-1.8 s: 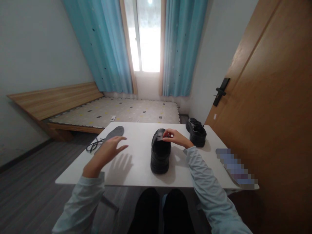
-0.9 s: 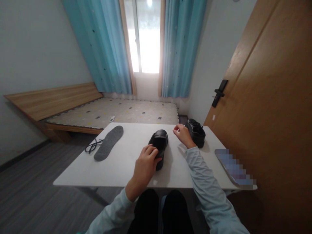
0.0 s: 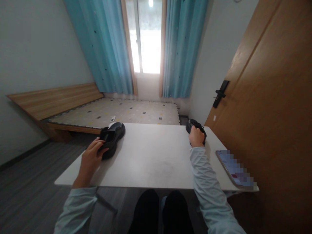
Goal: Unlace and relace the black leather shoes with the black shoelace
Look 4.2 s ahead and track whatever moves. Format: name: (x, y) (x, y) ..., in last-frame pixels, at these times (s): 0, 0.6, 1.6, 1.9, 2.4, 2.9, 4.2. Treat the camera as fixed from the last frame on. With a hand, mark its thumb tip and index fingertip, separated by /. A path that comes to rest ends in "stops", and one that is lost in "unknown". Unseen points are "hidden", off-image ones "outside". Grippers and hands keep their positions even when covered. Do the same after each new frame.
black leather shoe: (196, 133) (195, 133) (166, 140) (164, 142) (163, 145) (161, 149) (161, 150)
left hand: (106, 147)/(107, 145) (147, 145)/(149, 141) (164, 153)/(162, 137) (165, 153)/(162, 144) (169, 159)/(164, 151) (159, 139)/(158, 138) (159, 140)/(157, 142)
right hand: (194, 131)/(193, 129) (190, 130)/(188, 131) (161, 145)/(158, 136) (165, 138)/(161, 137) (168, 134)/(166, 134) (163, 142)/(166, 139) (171, 133)/(173, 135)

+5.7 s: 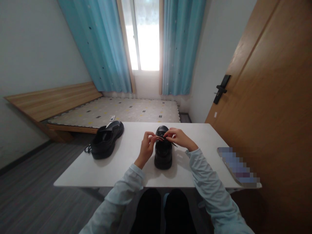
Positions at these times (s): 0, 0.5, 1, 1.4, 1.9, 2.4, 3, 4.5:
left hand: (156, 137)/(155, 137) (156, 136)/(158, 137) (164, 142)/(162, 140) (163, 142)/(162, 138) (164, 140)/(164, 138) (161, 139)/(160, 138) (155, 131)/(152, 132) (161, 134)/(159, 135)
right hand: (168, 138)/(163, 138) (167, 141)/(164, 138) (167, 142)/(164, 140) (166, 140)/(164, 139) (167, 139)/(166, 139) (168, 138)/(167, 137) (173, 133)/(173, 132) (166, 135)/(167, 135)

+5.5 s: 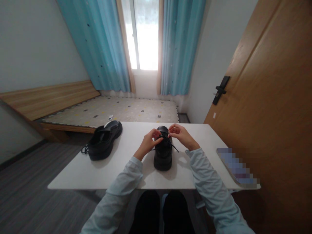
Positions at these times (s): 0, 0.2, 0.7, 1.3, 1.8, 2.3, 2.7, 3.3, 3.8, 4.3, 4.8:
black shoelace: (165, 136) (165, 136) (165, 135) (166, 139) (164, 137) (163, 137) (162, 137) (158, 136) (153, 132) (162, 137) (165, 136)
left hand: (163, 139)/(160, 136) (162, 139)/(160, 136) (162, 138)/(159, 137) (159, 135)/(157, 135) (159, 134)/(157, 135) (158, 134)/(158, 134) (158, 137)/(156, 135) (150, 135)/(154, 133) (136, 130)/(137, 127) (154, 132)/(154, 130) (161, 140)/(161, 134)
right hand: (168, 135)/(170, 131) (169, 133)/(170, 129) (170, 131)/(172, 129) (169, 136)/(169, 139) (166, 136)/(164, 137) (167, 137)/(164, 137) (167, 137)/(165, 136) (168, 136)/(165, 136) (169, 137)/(167, 135) (167, 135)/(169, 136) (167, 133)/(169, 134)

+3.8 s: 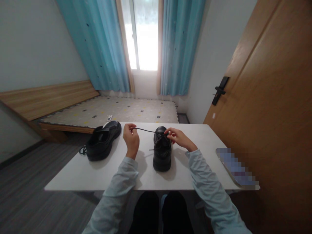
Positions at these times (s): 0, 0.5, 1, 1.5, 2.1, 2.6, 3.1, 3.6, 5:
black shoelace: (152, 132) (161, 137) (163, 136) (164, 136) stops
left hand: (134, 130)/(136, 127) (152, 132)/(153, 131) (160, 140)/(160, 134) (160, 140)/(160, 134) (159, 140)/(160, 135) (159, 140)/(160, 135) stops
right hand: (168, 137)/(165, 135) (166, 136)/(168, 136) (166, 134)/(168, 135) (165, 133)/(166, 133) (167, 136)/(168, 133) (170, 132)/(169, 132) (168, 130)/(170, 132) (169, 132)/(169, 130) (169, 136)/(170, 138)

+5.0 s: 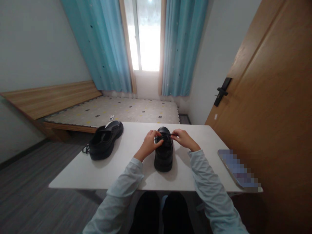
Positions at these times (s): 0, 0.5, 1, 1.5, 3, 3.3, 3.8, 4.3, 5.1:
black shoelace: (168, 135) (169, 135) (169, 135) (169, 135) (169, 137) (169, 137) (169, 135) (173, 130) (178, 123)
right hand: (171, 137)/(172, 138) (173, 136)/(175, 137) (171, 137)/(173, 139) (173, 136)/(176, 138) (168, 135)/(171, 136) (169, 132)/(172, 134) (170, 133)/(172, 131) (178, 128)/(181, 124) (192, 121)/(195, 119)

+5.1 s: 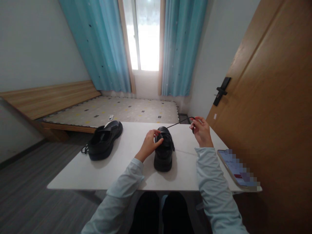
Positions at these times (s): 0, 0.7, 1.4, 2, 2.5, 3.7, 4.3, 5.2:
black shoelace: (178, 123) (175, 142) (169, 139) (161, 134) (153, 130) (171, 136) (178, 129) (197, 130)
left hand: (162, 139)/(160, 134) (157, 135)/(156, 132) (158, 133)/(158, 134) (156, 135)/(153, 132) (140, 126)/(136, 126) (162, 140)/(163, 134) stops
right hand: (193, 121)/(195, 119) (172, 131)/(173, 128) (166, 136)/(166, 135) (166, 136)/(167, 135) (167, 136)/(168, 135) (172, 134)/(172, 134) (188, 125)/(190, 126) (224, 126)/(228, 127)

